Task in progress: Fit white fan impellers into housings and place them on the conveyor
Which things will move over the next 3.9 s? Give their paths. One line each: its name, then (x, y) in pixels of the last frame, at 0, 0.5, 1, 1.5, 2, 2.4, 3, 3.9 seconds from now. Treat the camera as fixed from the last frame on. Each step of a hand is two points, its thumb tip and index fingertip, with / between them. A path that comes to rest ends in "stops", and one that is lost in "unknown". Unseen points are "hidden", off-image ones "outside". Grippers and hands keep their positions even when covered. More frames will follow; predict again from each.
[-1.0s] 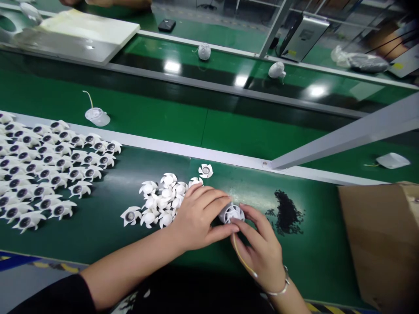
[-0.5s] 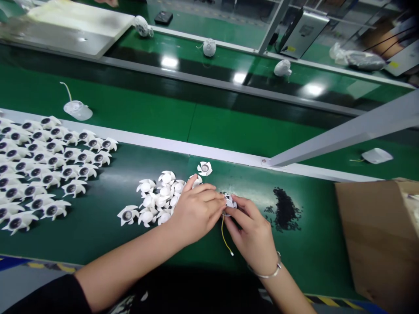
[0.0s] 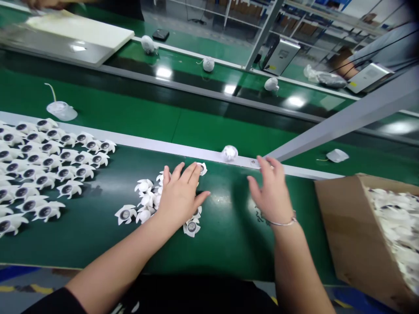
white round housing with wire: (229, 154) (120, 108) stops
white round housing with wire: (337, 156) (337, 156) (337, 156) (337, 156) hidden hidden hidden (224, 198)
white fan impeller: (202, 168) (217, 194) (223, 201) (221, 206) (222, 204) (224, 202) (222, 204) hidden
left hand: (209, 190)/(203, 166) (218, 207)/(219, 197) (219, 210)/(223, 205) (217, 206)/(222, 199) (218, 204)/(221, 203) (216, 205)/(222, 205) (217, 207)/(221, 205) (220, 204)/(223, 198)
right hand: (252, 177)/(258, 159) (261, 210)/(257, 207) (258, 208)/(255, 208) (229, 204)/(223, 205) (226, 210)/(221, 205) (259, 192)/(257, 189) unknown

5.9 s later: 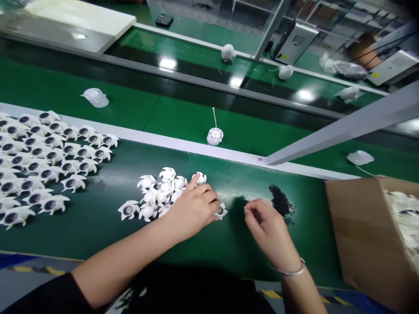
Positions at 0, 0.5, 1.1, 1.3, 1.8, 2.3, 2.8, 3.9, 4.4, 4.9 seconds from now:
white round housing with wire: (360, 158) (360, 158) (360, 158) (360, 158) (360, 158) (335, 181) (309, 205) (224, 211) (214, 131) (214, 131)
white fan impeller: hidden hidden hidden hidden hidden hidden hidden hidden (202, 210) (225, 218)
left hand: (217, 217)/(219, 206) (216, 212)/(214, 208) (216, 212)/(214, 208) (216, 213)/(215, 207) (217, 215)/(218, 205) (218, 215)/(220, 204) (220, 216)/(222, 201) (221, 207)/(227, 205) (197, 211)/(208, 208) (223, 221)/(230, 216)
right hand: (248, 210)/(246, 214) (222, 210)/(220, 214) (221, 211)/(219, 213) (222, 213)/(219, 213) (234, 217)/(230, 213) (303, 143)/(318, 135) (304, 207)/(305, 192) (224, 218)/(222, 212) (261, 186)/(259, 178) (267, 209)/(264, 206)

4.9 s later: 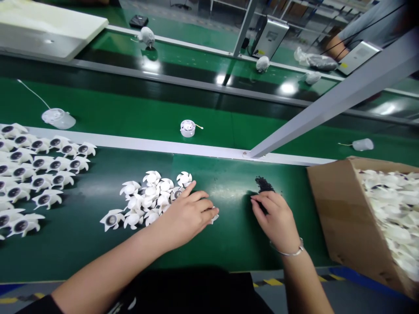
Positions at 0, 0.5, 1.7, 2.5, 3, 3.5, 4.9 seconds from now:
white round housing with wire: (363, 145) (363, 145) (363, 145) (340, 144) (329, 144) (203, 222) (135, 115)
white fan impeller: (185, 180) (185, 180) (185, 180) (185, 180) (185, 180) (185, 180) (193, 187)
left hand: (211, 219)/(218, 213) (207, 217)/(217, 202) (204, 215)/(213, 207) (204, 219)/(214, 208) (212, 229)/(214, 209) (211, 229)/(211, 205) (190, 193)/(195, 183)
right hand: (254, 202)/(251, 199) (235, 204)/(233, 207) (280, 159)/(279, 155) (309, 126)/(319, 127) (295, 147)/(323, 141) (214, 226)/(208, 220) (195, 162)/(184, 152)

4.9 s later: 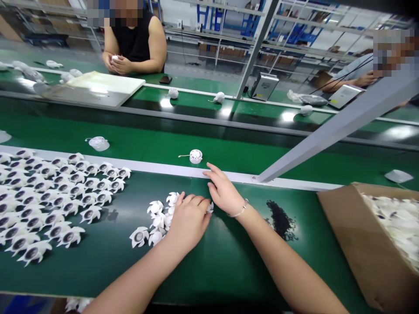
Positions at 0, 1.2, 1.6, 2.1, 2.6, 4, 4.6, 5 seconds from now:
white fan impeller: (209, 208) (229, 220) (224, 222) (222, 223) (220, 224) (232, 225) stops
left hand: (208, 213)/(212, 204) (227, 231)/(234, 224) (222, 232)/(223, 216) (220, 230)/(224, 216) (217, 229)/(222, 217) (215, 227)/(222, 205) (216, 231)/(218, 216) (215, 227)/(217, 219)
right hand: (212, 184)/(203, 175) (270, 227)/(268, 229) (270, 229)/(268, 231) (229, 223)/(226, 226) (225, 224)/(224, 227) (271, 228)/(272, 234) (229, 221)/(227, 224) (220, 221)/(219, 224)

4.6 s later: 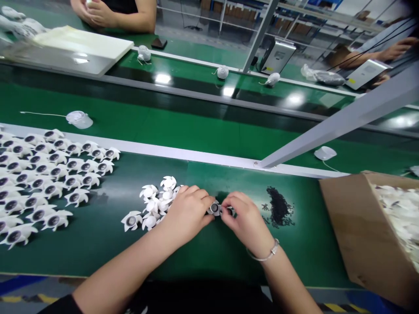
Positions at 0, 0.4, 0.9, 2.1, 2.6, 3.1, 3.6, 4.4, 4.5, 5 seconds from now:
left hand: (213, 217)/(215, 202) (211, 213)/(215, 205) (209, 213)/(213, 204) (203, 212)/(207, 217) (205, 224)/(204, 204) (205, 217)/(203, 208) (204, 215)/(204, 208) (194, 232)/(196, 233) (194, 233)/(200, 235) (196, 234)/(193, 218)
right hand: (227, 207)/(224, 211) (217, 207)/(216, 210) (215, 207)/(215, 213) (271, 210)/(272, 214) (240, 212)/(235, 212) (209, 209)/(206, 211) (207, 220)/(203, 215) (267, 210)/(265, 211) (268, 209)/(266, 210) (215, 224)/(211, 224)

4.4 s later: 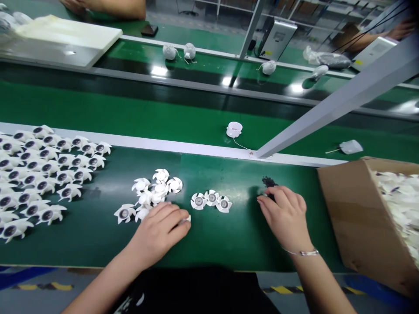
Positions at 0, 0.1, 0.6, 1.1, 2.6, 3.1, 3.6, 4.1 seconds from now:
white round housing with wire: (234, 129) (234, 129) (234, 129) (234, 129) (186, 131) (235, 186) (226, 181) (211, 131)
left hand: (185, 223)/(188, 224) (186, 224)/(191, 225) (188, 224)/(184, 210) (183, 220)/(182, 214) (226, 225)/(223, 187) (223, 225)/(220, 190) (221, 224)/(219, 190) (223, 228)/(219, 189)
right hand: (261, 199)/(259, 200) (261, 198)/(259, 199) (206, 214)/(202, 214) (184, 217)/(183, 219) (187, 135)/(191, 124) (230, 191)/(235, 184) (226, 188)/(226, 181) (226, 148)/(229, 127)

